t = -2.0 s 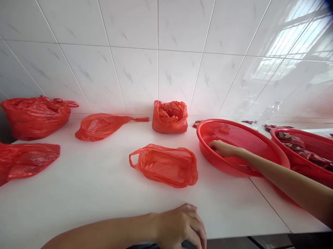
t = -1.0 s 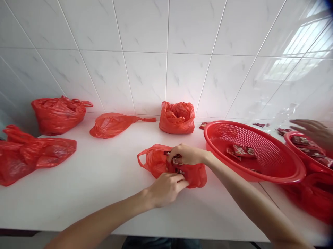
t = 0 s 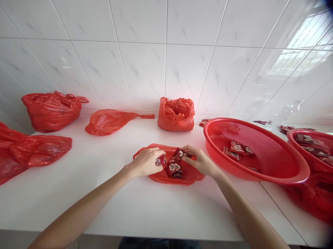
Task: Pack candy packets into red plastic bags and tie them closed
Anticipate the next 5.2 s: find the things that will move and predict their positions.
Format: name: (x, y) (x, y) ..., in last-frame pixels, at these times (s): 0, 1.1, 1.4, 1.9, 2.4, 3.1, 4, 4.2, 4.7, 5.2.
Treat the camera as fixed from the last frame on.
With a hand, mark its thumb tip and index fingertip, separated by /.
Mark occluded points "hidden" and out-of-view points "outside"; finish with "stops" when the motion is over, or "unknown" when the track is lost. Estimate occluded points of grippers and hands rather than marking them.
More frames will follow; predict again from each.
red plastic bag: (173, 167) (173, 167) (173, 167) (173, 167) (173, 167) (173, 167) (173, 160) (171, 160) (172, 157) (174, 153)
handful of dark red candy packets: (173, 164) (174, 162) (177, 164) (179, 164) (177, 157) (176, 159) (171, 159) (171, 159) (171, 159) hidden
left hand: (159, 165)/(163, 163) (165, 156)/(171, 151) (173, 168)/(177, 156) (175, 157)/(177, 157) (171, 149)/(173, 155) (169, 153)/(172, 152) (147, 151)/(151, 139) (145, 148)/(147, 135) (146, 145)/(147, 134) (145, 125)/(143, 120)
right hand: (182, 158)/(179, 154) (185, 158)/(180, 156) (187, 158)/(180, 155) (181, 164)/(181, 159) (179, 157)/(177, 157) (179, 157)/(176, 157) (192, 156)/(188, 141) (188, 160)/(190, 138) (198, 159)/(191, 141) (218, 134)/(215, 130)

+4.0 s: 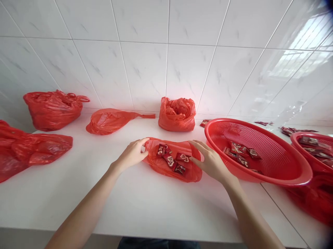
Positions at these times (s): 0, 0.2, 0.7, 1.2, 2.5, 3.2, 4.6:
red plastic bag: (173, 160) (172, 160) (172, 157) (175, 153) (176, 141) (180, 144) (173, 149)
left hand: (147, 151)/(151, 139) (145, 147)/(148, 135) (147, 145)/(148, 134) (146, 124)/(144, 119) (175, 107)/(174, 92) (172, 122)/(174, 115) (174, 129)/(176, 116)
right hand: (192, 156)/(189, 141) (189, 160)/(191, 138) (199, 159)/(192, 141) (220, 135)/(216, 130) (194, 115)/(185, 118) (180, 121)/(177, 123) (177, 119)/(179, 135)

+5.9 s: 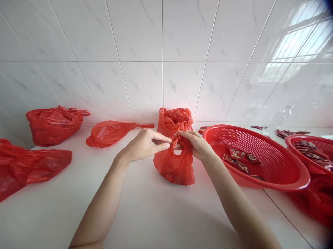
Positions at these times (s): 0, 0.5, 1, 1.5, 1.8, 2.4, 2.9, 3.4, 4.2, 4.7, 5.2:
red plastic bag: (175, 163) (170, 163) (170, 156) (167, 154) (164, 155) (168, 153) (180, 160) (177, 161) (169, 152) (169, 152) (174, 157)
left hand: (171, 146)/(173, 141) (179, 149)/(180, 143) (171, 130)/(173, 127) (163, 128)/(161, 123) (153, 130)/(151, 128) (166, 125)/(166, 123) (186, 147)/(188, 134) (186, 148)/(182, 152) (174, 133)/(176, 135) (175, 133)/(175, 139) (177, 141)/(178, 140)
right hand: (178, 131)/(175, 135) (175, 133)/(176, 143) (178, 132)/(173, 136) (175, 142)/(171, 142) (180, 156)/(176, 159) (180, 131)/(172, 130) (185, 126)/(183, 132) (184, 126)/(185, 133) (174, 146)/(184, 150) (173, 146)/(179, 148) (173, 141)/(180, 146)

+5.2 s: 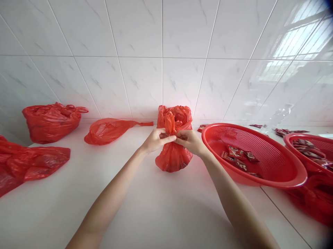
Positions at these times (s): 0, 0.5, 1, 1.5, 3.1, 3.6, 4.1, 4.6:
red plastic bag: (173, 155) (173, 153) (167, 150) (169, 150) hidden hidden (10, 195) (10, 195)
left hand: (176, 139)/(177, 138) (176, 140)/(178, 136) (169, 132)/(168, 136) (169, 131)/(167, 136) unknown
right hand: (172, 139)/(179, 144) (174, 136)/(178, 140) (174, 141)/(171, 142) (172, 140)/(171, 141) (199, 122)/(197, 120) (200, 123)/(198, 121) (198, 126)/(196, 125) (194, 134)/(190, 131)

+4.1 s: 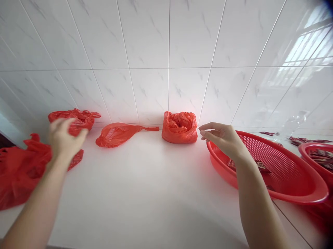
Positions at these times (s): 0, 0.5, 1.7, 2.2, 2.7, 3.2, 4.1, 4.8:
red plastic bag: hidden hidden (176, 136) (191, 148) (188, 154) (179, 149) (174, 144) (174, 146)
right hand: (201, 132)/(199, 131) (197, 139)/(193, 137) (201, 128)/(202, 128) (204, 124)/(207, 127) (188, 128)/(192, 132) (190, 133)/(190, 127) (185, 146)/(185, 122) (196, 148)/(188, 128)

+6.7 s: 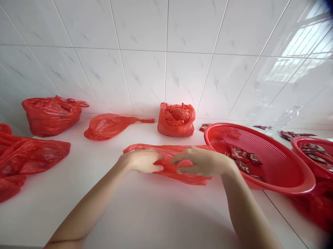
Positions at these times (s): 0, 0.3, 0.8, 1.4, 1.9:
red plastic bag: (169, 163) (177, 175) (171, 159) (168, 160) (166, 161)
left hand: (161, 168)/(155, 165) (169, 165)/(169, 171) (162, 155)/(158, 160) (142, 169)/(158, 154) (157, 164)/(158, 160)
right hand: (181, 169)/(174, 170) (186, 167)/(179, 169) (179, 164)/(184, 162) (184, 168)/(183, 156) (188, 165)/(182, 164)

